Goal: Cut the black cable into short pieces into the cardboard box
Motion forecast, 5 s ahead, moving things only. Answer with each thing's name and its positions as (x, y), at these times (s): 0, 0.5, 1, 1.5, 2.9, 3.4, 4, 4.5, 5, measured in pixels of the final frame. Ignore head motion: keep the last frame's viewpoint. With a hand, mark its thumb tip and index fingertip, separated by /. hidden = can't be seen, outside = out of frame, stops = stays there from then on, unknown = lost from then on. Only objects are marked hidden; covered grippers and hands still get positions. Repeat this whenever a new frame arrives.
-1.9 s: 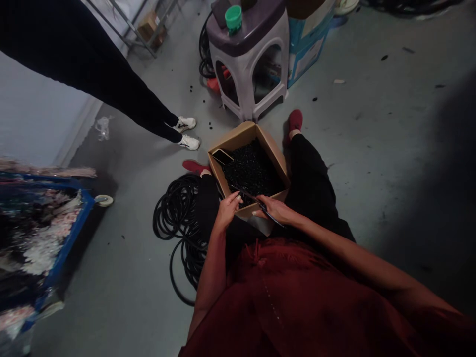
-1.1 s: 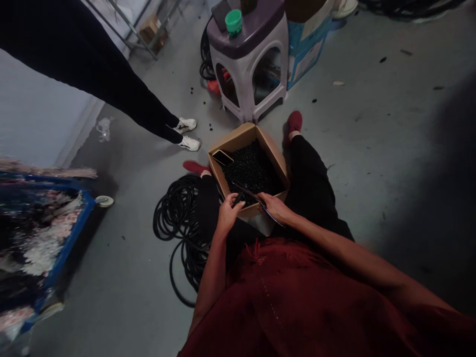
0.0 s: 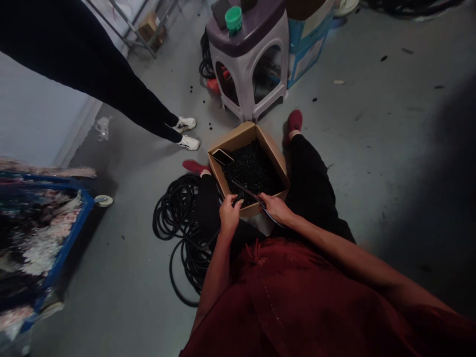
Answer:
large black scissors: (256, 198) (257, 198) (267, 196) (264, 185) (265, 167) (272, 159) (260, 180) (261, 180) (265, 185)
long black cable: (236, 199) (234, 197) (232, 194) (245, 196) (233, 238) (256, 227) (255, 214) (255, 218) (254, 205)
left hand: (241, 201)/(239, 198) (238, 198)/(237, 196) (236, 196)/(235, 193) (247, 200)/(244, 192) (209, 340)/(203, 347) unknown
right hand: (262, 207)/(258, 203) (263, 207)/(260, 204) (264, 204)/(264, 205) (256, 195)/(258, 191) (253, 178)/(257, 170) (262, 171)/(265, 164) (251, 189)/(253, 180) (254, 192)/(255, 182) (257, 193)/(258, 185)

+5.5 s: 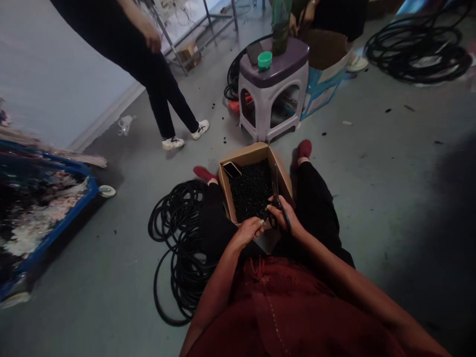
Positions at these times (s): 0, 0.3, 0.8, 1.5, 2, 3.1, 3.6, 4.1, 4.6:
large black scissors: (277, 200) (279, 201) (282, 198) (269, 217) (270, 217) (274, 217) (269, 217) stops
long black cable: (264, 219) (265, 216) (251, 206) (234, 197) (239, 200) (244, 200) (248, 204) (250, 207) (252, 208)
left hand: (265, 220)/(265, 227) (264, 216)/(267, 222) (252, 208)/(255, 210) (237, 202)/(239, 201) (241, 205)/(237, 198) (243, 205)/(242, 199) (247, 208)/(248, 201) (251, 210)/(251, 203) (253, 212)/(253, 205)
right hand: (268, 206)/(270, 201) (271, 205)/(272, 200) (272, 205)/(274, 199) (269, 230)/(266, 220) (269, 228)/(268, 218) (268, 226)/(269, 216) (266, 228)/(266, 217) stops

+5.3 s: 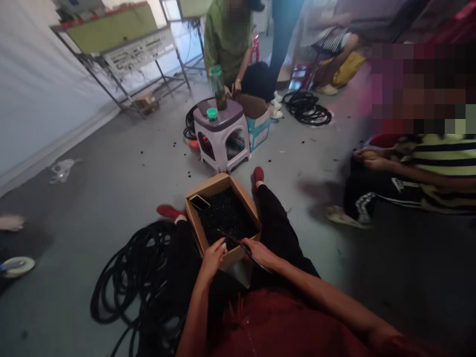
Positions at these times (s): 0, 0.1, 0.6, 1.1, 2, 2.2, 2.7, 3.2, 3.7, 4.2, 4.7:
left hand: (227, 243)/(227, 237) (228, 242)/(227, 237) (228, 244)/(227, 238) (227, 242)/(225, 238) (224, 242)/(223, 237) (220, 242)/(222, 237) (219, 244)/(221, 240) (223, 246)/(225, 241) (225, 249)/(228, 243) (227, 249)/(231, 246) (225, 248)/(230, 250)
right hand: (247, 253)/(242, 250) (247, 253)/(242, 250) (246, 255)/(243, 251) (246, 252)/(243, 249) (248, 252)/(247, 253) (247, 253)/(248, 254) (241, 261)/(240, 253) (240, 266)/(239, 253) (240, 267)/(238, 252) (239, 265)/(237, 252) (245, 262)/(240, 252)

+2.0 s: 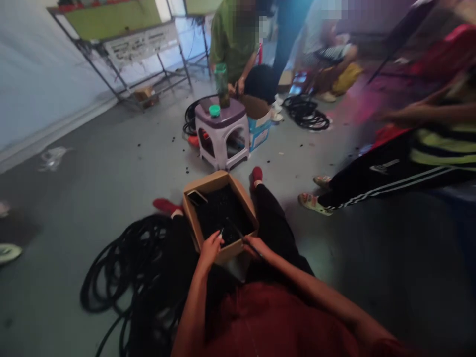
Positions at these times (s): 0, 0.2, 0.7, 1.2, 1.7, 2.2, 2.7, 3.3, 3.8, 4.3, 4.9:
long black cable: (221, 233) (220, 235) (218, 234) (221, 237) (222, 240) (224, 240) (224, 241) (222, 244) (217, 247) (219, 243) (221, 241)
left hand: (223, 234)/(221, 230) (219, 235)/(220, 230) (218, 236)/(219, 233) (221, 239)/(223, 234) (224, 241)/(225, 236) (226, 242)/(229, 240) (224, 240)/(228, 243) (222, 245)/(225, 251) (223, 249)/(220, 246) (222, 245)/(222, 245) (222, 244)/(224, 245)
right hand: (245, 246)/(243, 246) (244, 246)/(244, 248) (238, 254)/(237, 246) (237, 258)/(236, 246) (237, 259)/(235, 246) (236, 257)/(235, 245) (242, 255)/(237, 246) (242, 254)/(238, 247) (241, 254)/(237, 245) (237, 252)/(235, 241) (240, 251)/(237, 245)

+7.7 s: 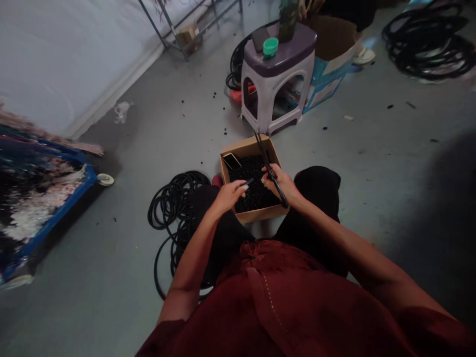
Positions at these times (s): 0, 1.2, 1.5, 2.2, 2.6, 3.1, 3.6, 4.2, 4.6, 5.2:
large black scissors: (269, 169) (254, 143) (254, 143) (257, 145) (259, 145) (257, 146) (256, 144) (260, 145) stops
long black cable: (251, 182) (239, 138) (237, 136) (242, 139) (245, 140) (244, 140) (245, 139) (252, 138) stops
left hand: (245, 185)/(248, 182) (240, 136)/(242, 137) (239, 136)/(241, 136) (246, 138)/(248, 141) (250, 139)/(252, 144) (249, 139)/(250, 144) (249, 138)/(250, 144) (254, 135)/(254, 144) (254, 141)/(255, 144) (255, 139)/(256, 144)
right hand: (263, 180)/(262, 170) (251, 150)/(251, 142) (250, 151)/(250, 143) (253, 152)/(255, 144) (256, 151)/(257, 143) (259, 150)/(257, 147) (259, 148)/(257, 147) (263, 149)/(262, 146) (261, 153)/(262, 147) (262, 149)/(262, 147)

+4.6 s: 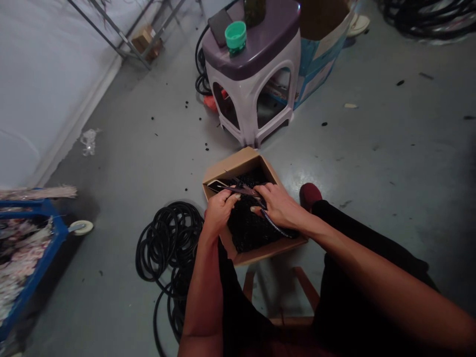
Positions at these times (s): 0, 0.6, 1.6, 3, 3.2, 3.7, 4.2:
left hand: (238, 194)/(242, 194) (239, 193)/(243, 195) (237, 193)/(241, 199) (235, 193)/(235, 186) (234, 194)/(235, 186) (232, 198)/(234, 193) (233, 202)/(236, 197)
right hand: (253, 208)/(253, 194) (253, 203)/(253, 195) (253, 204)/(254, 198) (253, 205)/(253, 198) (254, 205)/(253, 200) (254, 208)/(255, 204) (257, 213)/(255, 211)

